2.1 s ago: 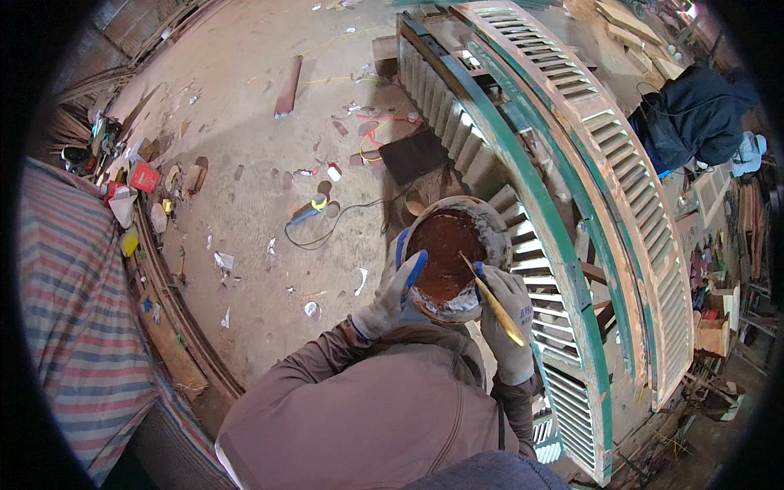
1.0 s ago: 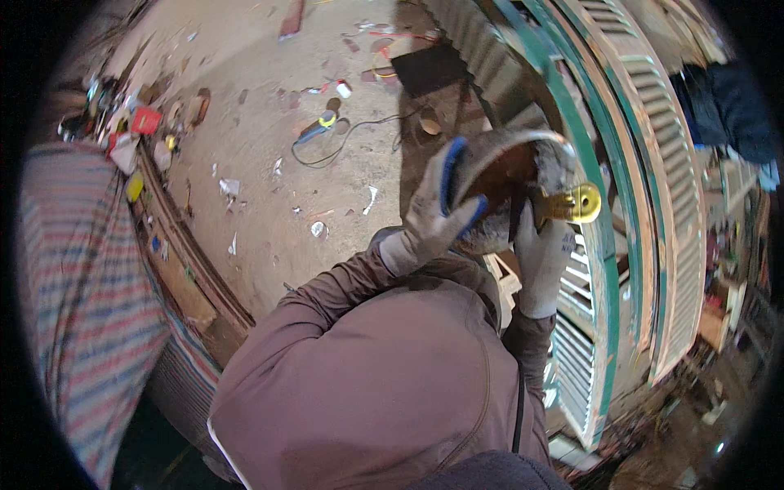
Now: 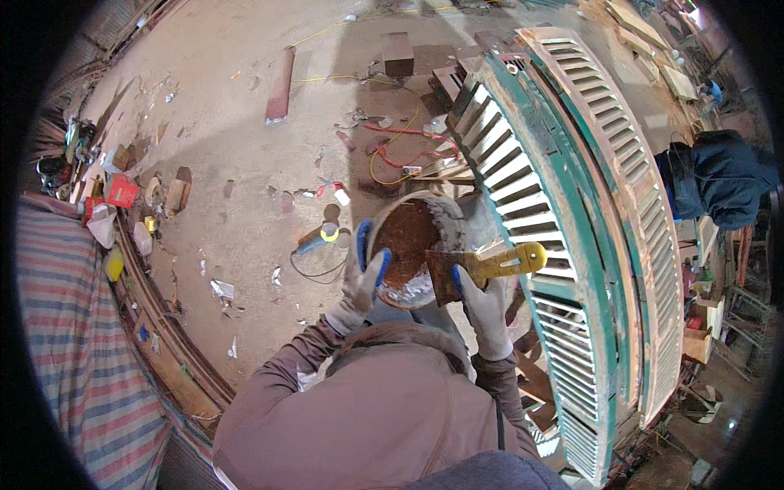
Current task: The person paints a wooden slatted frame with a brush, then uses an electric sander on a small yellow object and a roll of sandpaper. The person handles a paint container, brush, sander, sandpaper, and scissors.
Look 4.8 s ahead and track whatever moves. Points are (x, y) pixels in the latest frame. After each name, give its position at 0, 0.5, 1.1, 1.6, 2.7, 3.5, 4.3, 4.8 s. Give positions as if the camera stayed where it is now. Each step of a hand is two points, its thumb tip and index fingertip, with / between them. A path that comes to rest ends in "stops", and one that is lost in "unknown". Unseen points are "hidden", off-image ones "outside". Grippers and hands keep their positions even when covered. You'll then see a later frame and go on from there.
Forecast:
metal bowl of brown paste: (414, 249) (405, 157) (401, 75) (430, 40) (494, 45) outside (572, 60) (574, 57)
yellow-handled putty knife: (485, 267) (503, 204) (490, 156) (499, 128) (501, 95) outside (651, 158) (613, 144)
left hand: (383, 253)/(370, 222) (360, 170)/(366, 158) (352, 79)/(364, 79) (399, 49)/(410, 53) (477, 76)/(475, 63) (464, 7)/outside (562, 51)/(557, 62) (346, 88)/(351, 93)
right hand: (458, 270)/(458, 259) (477, 191)/(485, 184) (459, 155)/(472, 133) (484, 121)/(495, 111) (508, 87)/(519, 75) outside (653, 145)/(644, 155) (613, 139)/(613, 149)

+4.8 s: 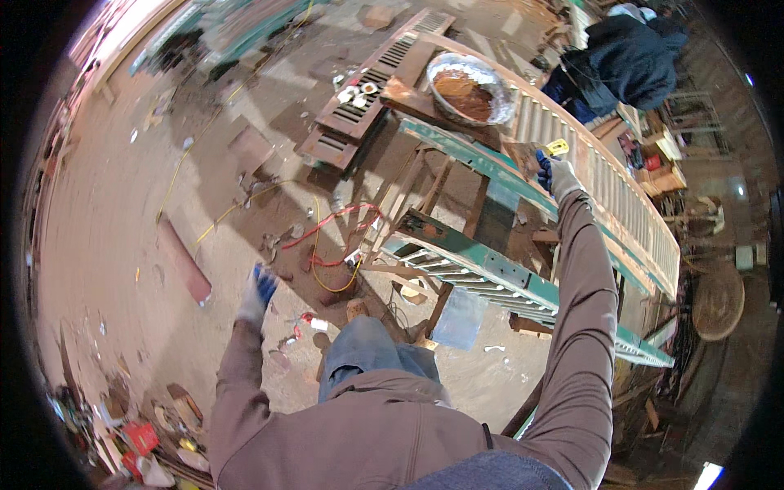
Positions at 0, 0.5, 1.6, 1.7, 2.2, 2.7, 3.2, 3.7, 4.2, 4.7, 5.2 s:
yellow-handled putty knife: (539, 153) (516, 111) hidden hidden hidden hidden hidden hidden hidden hidden hidden
electric sander with yellow pad: hidden (329, 371) (329, 371) (329, 371) (329, 371) (327, 373) (353, 342) (352, 340) (340, 345) stops
worn sanding disc: hidden hidden (330, 360) (330, 360) (330, 360) (329, 357) (347, 328) (346, 332) (335, 329) stops
left hand: (254, 272)/(260, 267) (344, 468)/(354, 470) (349, 404)/(341, 405) (347, 399)/(338, 399) (347, 376)/(329, 372) (333, 370)/(322, 360) (362, 339)/(345, 337) (361, 341)/(345, 336) (347, 345)/(334, 335) (350, 342)/(335, 335) (353, 328)/(338, 327)
right hand: (538, 148)/(542, 158) (520, 122)/(517, 116) (451, 406)/(452, 397) (437, 407)/(438, 398) (394, 388)/(392, 380) (333, 354)/(332, 347) (349, 319)/(345, 312) (352, 334)/(348, 330) (339, 321)/(333, 321) (331, 325)/(327, 323) (336, 324)/(335, 322)

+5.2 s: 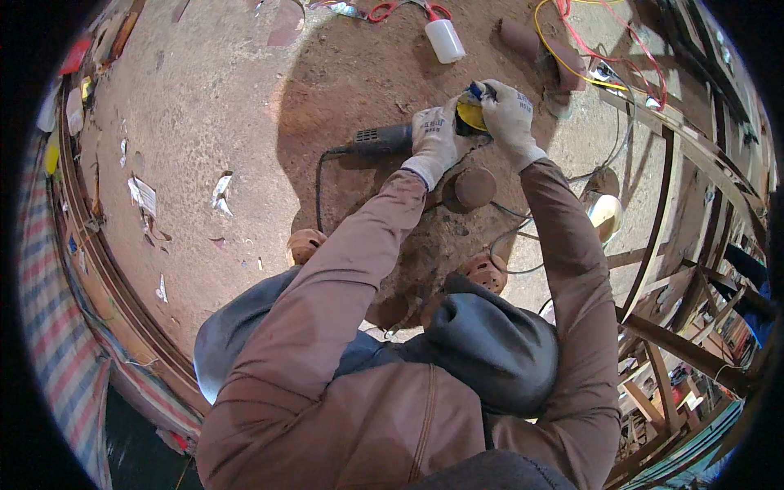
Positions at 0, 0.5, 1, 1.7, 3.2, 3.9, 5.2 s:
electric sander with yellow pad: (419, 134) (431, 148) (430, 144) (390, 131) (405, 130) stops
worn sanding disc: (475, 97) (607, 92) (534, 133) stops
black backing pad with brown sanding face: (474, 186) (474, 186) (479, 191) (513, 167) (481, 121) (473, 128) (466, 130)
left hand: (477, 137)/(455, 103) (469, 159)/(463, 124) (421, 164)/(416, 126) (416, 136)/(388, 102) (424, 145)/(402, 107) stops
right hand: (479, 88)/(474, 85) (606, 75)/(601, 77) (489, 178)/(504, 167) (525, 137)/(522, 135) (448, 114)/(486, 117) (439, 118)/(476, 123) (437, 117)/(470, 124)

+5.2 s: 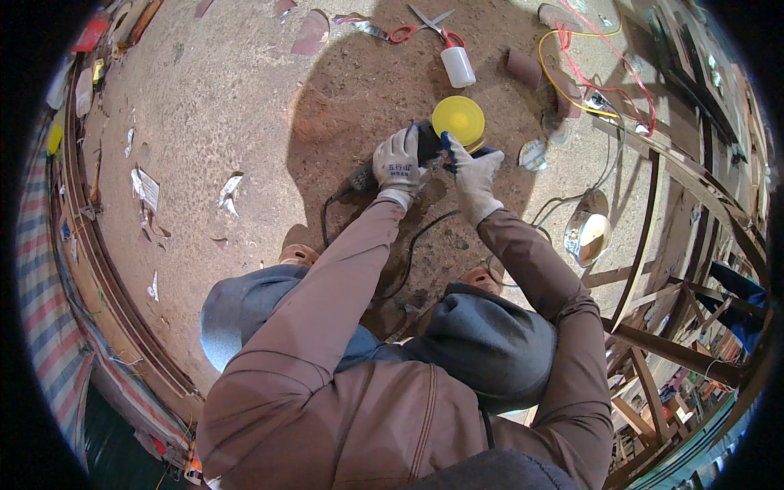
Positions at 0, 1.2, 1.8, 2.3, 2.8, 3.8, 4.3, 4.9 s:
electric sander with yellow pad: (414, 148) (412, 154) (410, 149) (407, 151) (417, 147) (379, 106) stops
black backing pad with brown sanding face: (475, 149) (476, 214) (478, 156) (505, 162) (570, 231) (526, 232) hidden hidden
reddish-brown sandpaper piece: (311, 33) (311, 33) (311, 33) (311, 33) (311, 33) (311, 33) (322, 37) (434, 168)
left hand: (427, 162)/(412, 125) (434, 162)/(417, 129) (429, 162)/(419, 125) (434, 161)/(416, 128) (440, 159)/(419, 124) (347, 81)/(330, 74) (328, 55)/(303, 48) (404, 164)/(411, 133)
right hand: (447, 136)/(476, 145) (476, 228)/(481, 201) (482, 172)/(473, 147) (502, 174)/(499, 155) (558, 225)/(564, 216) (514, 240)/(521, 226) (494, 250)/(505, 230) (469, 178)/(454, 150)

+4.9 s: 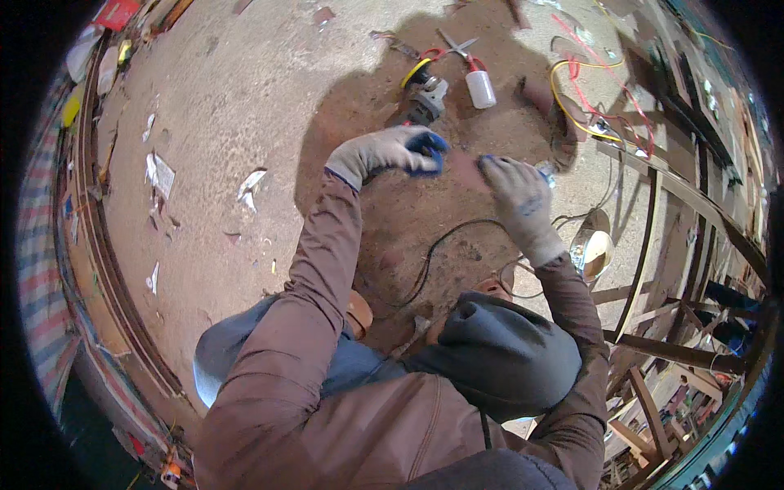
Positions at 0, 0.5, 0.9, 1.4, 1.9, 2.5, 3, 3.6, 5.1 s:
electric sander with yellow pad: (418, 104) (430, 139) (434, 143) stops
reddish-brown sandpaper piece: (466, 171) (551, 194) (532, 170) (472, 123) (626, 196) (581, 95) (584, 94) (473, 122) (471, 128)
left hand: (436, 169)/(441, 144) (434, 156)/(416, 127) (447, 153)/(428, 123) (455, 153)/(427, 127) stops
right hand: (494, 184)/(483, 157) (555, 213)/(560, 183) (533, 166)/(534, 151) (484, 145)/(474, 122) (604, 197)/(612, 180) (583, 95)/(600, 99) (589, 97)/(587, 92) (489, 143)/(478, 118) (481, 150)/(474, 127)

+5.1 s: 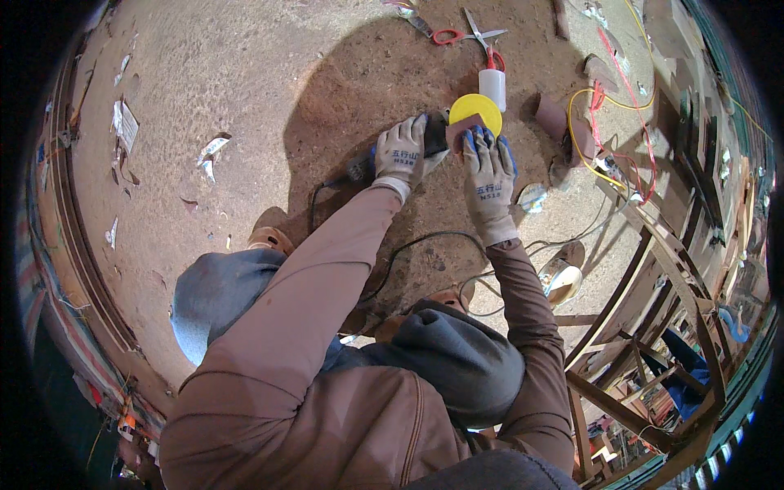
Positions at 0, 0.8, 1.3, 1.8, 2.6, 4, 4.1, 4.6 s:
reddish-brown sandpaper piece: (467, 135) (502, 142) (641, 327) (468, 130) (536, 171) (507, 225) (511, 224) (515, 176)
left hand: (439, 155)/(421, 115) (453, 153)/(429, 117) (441, 151)/(420, 113) (422, 151)/(422, 113) (422, 152)/(420, 114) (494, 227)/(499, 196) (503, 218)/(502, 201) (454, 170)/(440, 140)
right hand: (471, 160)/(471, 134) (497, 155)/(489, 129) (638, 308)/(671, 294) (488, 167)/(474, 140) (544, 180)/(544, 170) (501, 229)/(487, 215) (499, 231)/(485, 213) (510, 183)/(517, 162)

